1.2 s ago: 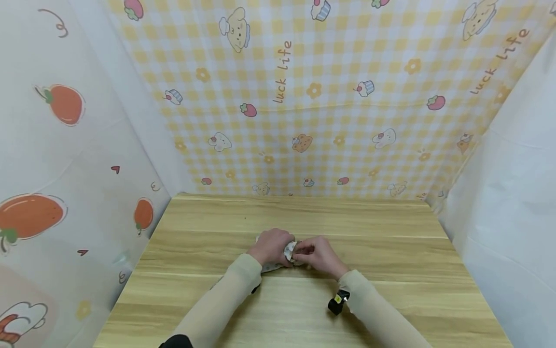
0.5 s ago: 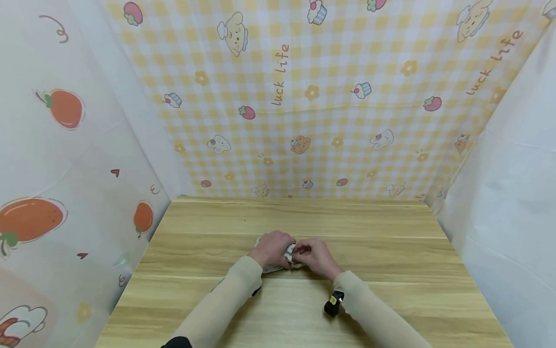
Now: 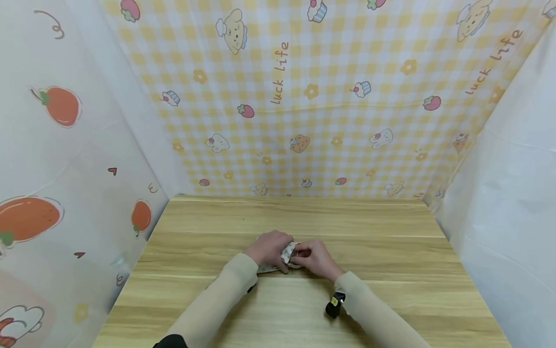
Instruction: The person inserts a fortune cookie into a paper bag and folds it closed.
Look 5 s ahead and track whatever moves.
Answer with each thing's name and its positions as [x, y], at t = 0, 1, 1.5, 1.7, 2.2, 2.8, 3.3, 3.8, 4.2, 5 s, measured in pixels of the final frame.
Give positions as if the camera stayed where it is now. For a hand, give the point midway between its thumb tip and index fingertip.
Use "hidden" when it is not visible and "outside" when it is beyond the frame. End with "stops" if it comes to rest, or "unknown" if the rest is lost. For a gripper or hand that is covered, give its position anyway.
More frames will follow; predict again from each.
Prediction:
white polka-dot paper bag: [281, 258] [279, 262] [279, 262] [278, 262] [276, 260] [273, 261] [273, 265] [275, 264] [281, 254] [297, 247]
left hand: [287, 264] [283, 266] [284, 263] [284, 262] [286, 261] [290, 262] [286, 264] [286, 254] [288, 243] [294, 234]
right hand: [286, 259] [284, 264] [288, 264] [288, 261] [291, 269] [287, 268] [287, 263] [290, 248] [303, 231] [298, 232]

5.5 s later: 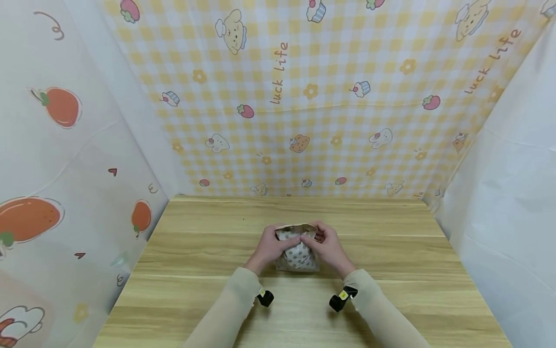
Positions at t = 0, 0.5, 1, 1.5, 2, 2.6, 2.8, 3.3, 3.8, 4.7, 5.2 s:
white polka-dot paper bag: [297, 250] [300, 253] [298, 255] [298, 255] [297, 257] [300, 258] [302, 259] [304, 260] [303, 265] [302, 264] [299, 260]
left hand: [296, 235] [297, 234] [292, 233] [290, 232] [287, 232] [284, 236] [283, 235] [290, 237] [294, 237] [291, 238] [289, 236]
right hand: [300, 234] [311, 239] [310, 239] [305, 234] [306, 234] [311, 234] [312, 235] [310, 232] [295, 238] [299, 242] [304, 239]

